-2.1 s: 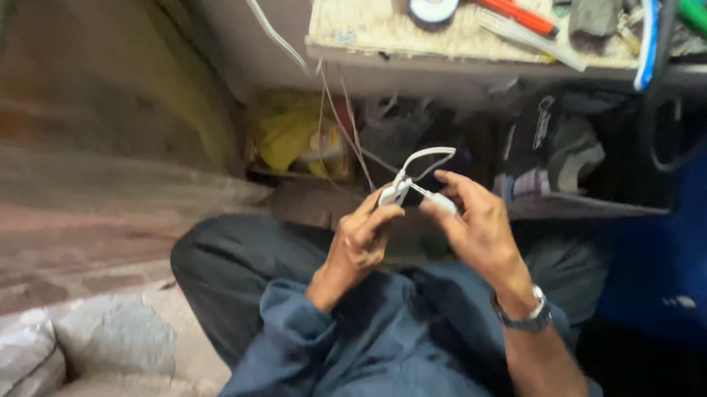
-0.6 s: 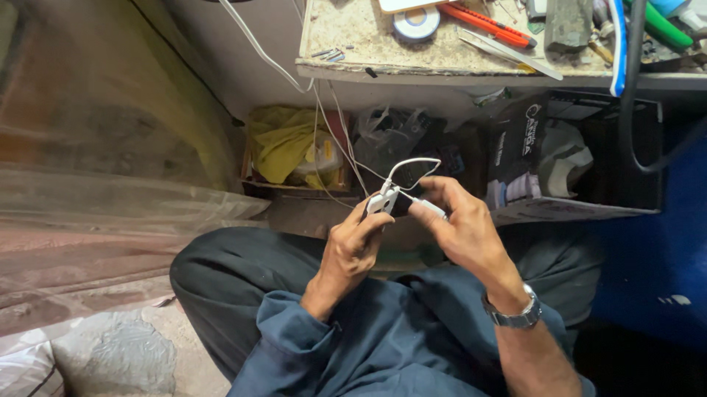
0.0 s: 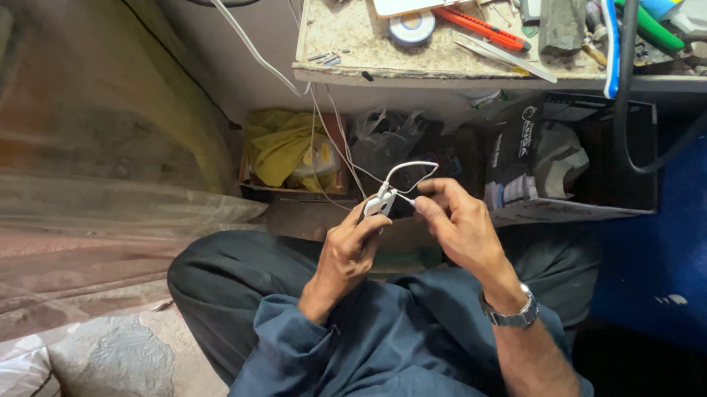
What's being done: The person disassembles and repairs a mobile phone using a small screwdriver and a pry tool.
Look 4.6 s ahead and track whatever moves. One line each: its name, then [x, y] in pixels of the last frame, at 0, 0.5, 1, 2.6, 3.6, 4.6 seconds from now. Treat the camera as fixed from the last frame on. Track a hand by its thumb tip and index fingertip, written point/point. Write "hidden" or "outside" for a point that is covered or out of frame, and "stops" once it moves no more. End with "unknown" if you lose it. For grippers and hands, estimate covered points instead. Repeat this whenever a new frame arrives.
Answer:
white mobile phone: [378, 206] [377, 206] [377, 205] [364, 222] [372, 229] [375, 229]
small screwdriver: [418, 204] [426, 207] [414, 202] hidden [411, 223] [415, 221]
white charging cable: [413, 163] [411, 160] [410, 161] [376, 132] [384, 135] [392, 139]
left hand: [379, 232]/[387, 219] [375, 231]/[385, 217] [376, 230]/[385, 216] [365, 212]/[370, 202] [370, 214]/[376, 208] [376, 216]/[384, 210]
right hand: [418, 203]/[420, 192] [411, 206]/[422, 179] [414, 202]/[422, 186] outside [397, 233]/[403, 216] [404, 228]/[408, 211]

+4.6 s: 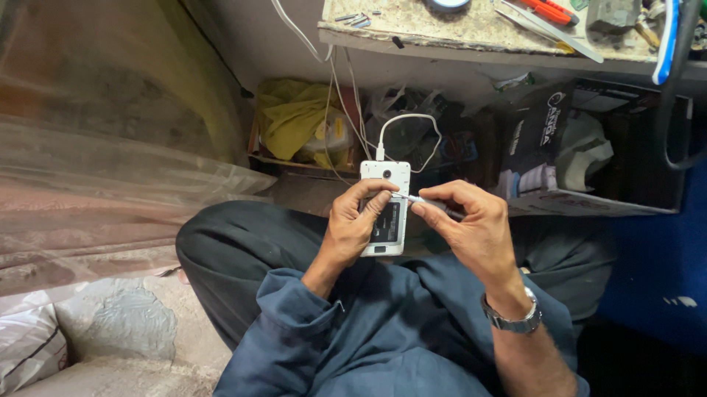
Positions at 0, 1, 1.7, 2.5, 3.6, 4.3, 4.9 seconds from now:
white mobile phone: [386, 208] [388, 206] [383, 185] [382, 185] [375, 203] [376, 206] [382, 206]
small screwdriver: [429, 203] [425, 193] [422, 195] [412, 192] [551, 3] [482, 110] [437, 178]
white charging cable: [411, 116] [420, 122] [420, 127] [424, 135] [396, 112] stops
left hand: [388, 196]/[396, 190] [393, 202]/[399, 187] [383, 203]/[393, 186] [375, 212]/[396, 189] [380, 193]/[386, 184] stops
right hand: [417, 209]/[422, 192] [408, 192]/[420, 178] [404, 192]/[414, 178] [408, 193]/[413, 180] [537, 34]/[551, 24] unknown

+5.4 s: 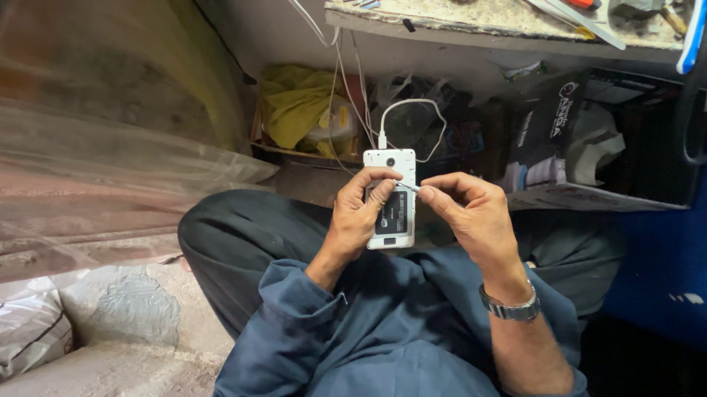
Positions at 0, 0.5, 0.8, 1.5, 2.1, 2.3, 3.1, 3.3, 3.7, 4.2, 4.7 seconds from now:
white mobile phone: [390, 200] [388, 198] [385, 196] [382, 181] [378, 179] [379, 178] [368, 175] [360, 170] [355, 167] [360, 173] [362, 173]
small screwdriver: [423, 191] [430, 193] [431, 194] [398, 192] [387, 194] [388, 193] [402, 172] [405, 167] [403, 161] [374, 186] [380, 186]
white charging cable: [411, 100] [410, 102] [409, 100] [417, 110] [414, 112] [416, 112] [404, 111] [396, 103] [391, 96] [393, 101] [395, 107]
left hand: [392, 185]/[400, 178] [395, 186]/[399, 179] [393, 185]/[364, 133] [385, 192]/[348, 140] [374, 197]/[349, 141] [373, 196]/[352, 142] [372, 190]/[335, 139] [368, 182]/[325, 133] [368, 176]/[318, 130] [364, 181]/[320, 136] [362, 191]/[325, 139]
right hand: [425, 193]/[423, 186] [421, 196]/[425, 183] [420, 196]/[427, 183] [389, 199]/[397, 186] [387, 202]/[396, 183] [388, 201]/[396, 183] [371, 197]/[385, 188] [367, 199]/[376, 189] [365, 195]/[374, 185] stops

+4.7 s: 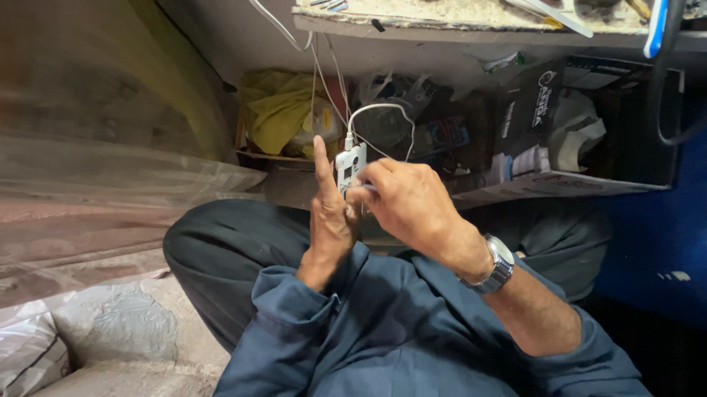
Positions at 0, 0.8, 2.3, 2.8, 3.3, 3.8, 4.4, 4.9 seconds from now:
white mobile phone: [350, 174] [353, 186] [369, 198] [365, 195] [367, 195] [365, 191] stops
small screwdriver: [367, 187] hidden [405, 188] [424, 184] [422, 187] [415, 187] [399, 182] [408, 183]
white charging cable: [378, 106] [364, 90] [380, 97] [377, 95] [380, 96] [388, 104] stops
left hand: [352, 192]/[310, 143] [354, 172]/[304, 130] [368, 181]/[377, 173] [374, 186]/[372, 163] [377, 188]/[363, 149] [373, 189]/[327, 135] stops
right hand: [351, 195]/[364, 184] [503, 9]/outside [394, 193]/[401, 178] [408, 187]/[414, 172] [405, 190]/[411, 173] [400, 189]/[411, 171] [396, 185]/[408, 176] [394, 184]/[404, 169]

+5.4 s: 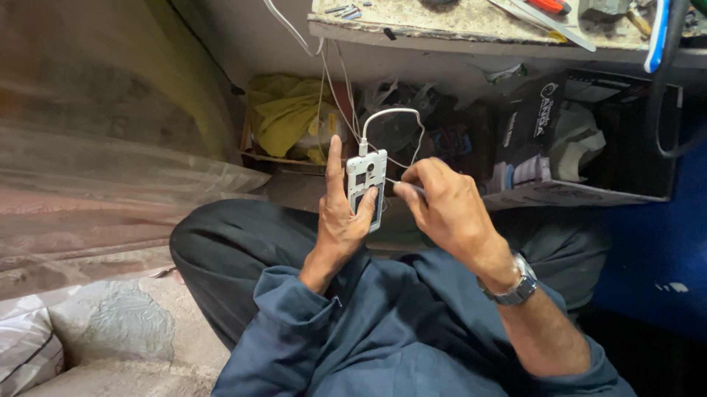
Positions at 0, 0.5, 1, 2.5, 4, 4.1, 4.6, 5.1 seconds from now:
white mobile phone: [366, 192] [364, 191] [365, 192] [377, 209] [322, 178] [337, 179] [357, 190] [362, 191]
small screwdriver: [412, 189] [409, 186] [400, 186] [430, 174] [396, 259] [438, 201] outside outside
white charging cable: [392, 110] [392, 110] [392, 112] [395, 109] [363, 264] [371, 269] [368, 276] [368, 276]
left hand: [373, 192]/[330, 140] [371, 191]/[330, 139] [371, 191]/[330, 138] [382, 196]/[338, 141] [307, 161]/[306, 148] [321, 162]/[325, 149] [347, 167]/[353, 152] [357, 169]/[337, 136]
right hand: [397, 191]/[408, 175] [398, 186]/[406, 170] [399, 188]/[407, 168] [431, 174]/[423, 170] [390, 266]/[377, 254] [438, 223]/[423, 194] outside outside

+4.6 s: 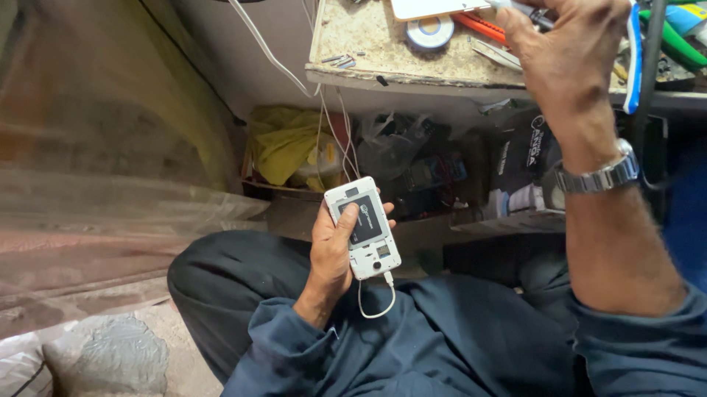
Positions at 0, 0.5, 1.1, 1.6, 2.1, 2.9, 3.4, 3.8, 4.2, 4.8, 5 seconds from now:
white mobile phone: [362, 227] [368, 229] [380, 238] [385, 242] [384, 244] [380, 242] [379, 237] [379, 231] [379, 230] [377, 226] [377, 224]
small screwdriver: [521, 11] [514, 34] [419, 228] [416, 232] [427, 235] [416, 233] [411, 230] [400, 229] [412, 231] [402, 228] [402, 230]
white charging cable: [373, 315] [373, 315] [384, 329] [384, 336] [376, 333] [371, 329] [369, 325] [369, 321] [370, 318] stops
left hand: [353, 206]/[359, 190] [363, 207]/[343, 174] [365, 214]/[377, 201] [379, 224]/[388, 217] [385, 226]/[392, 222] [383, 230]/[347, 182] [382, 230]/[351, 187] [381, 229]/[352, 188] [381, 227]/[351, 188] stops
right hand: [506, 17]/[523, 6] [504, 45]/[521, 37] [418, 230]/[416, 216] [417, 237]/[413, 223] [419, 242]/[419, 224] [403, 235]/[403, 217] [398, 234]/[405, 219] [396, 234]/[405, 217] [396, 230]/[404, 216] stops

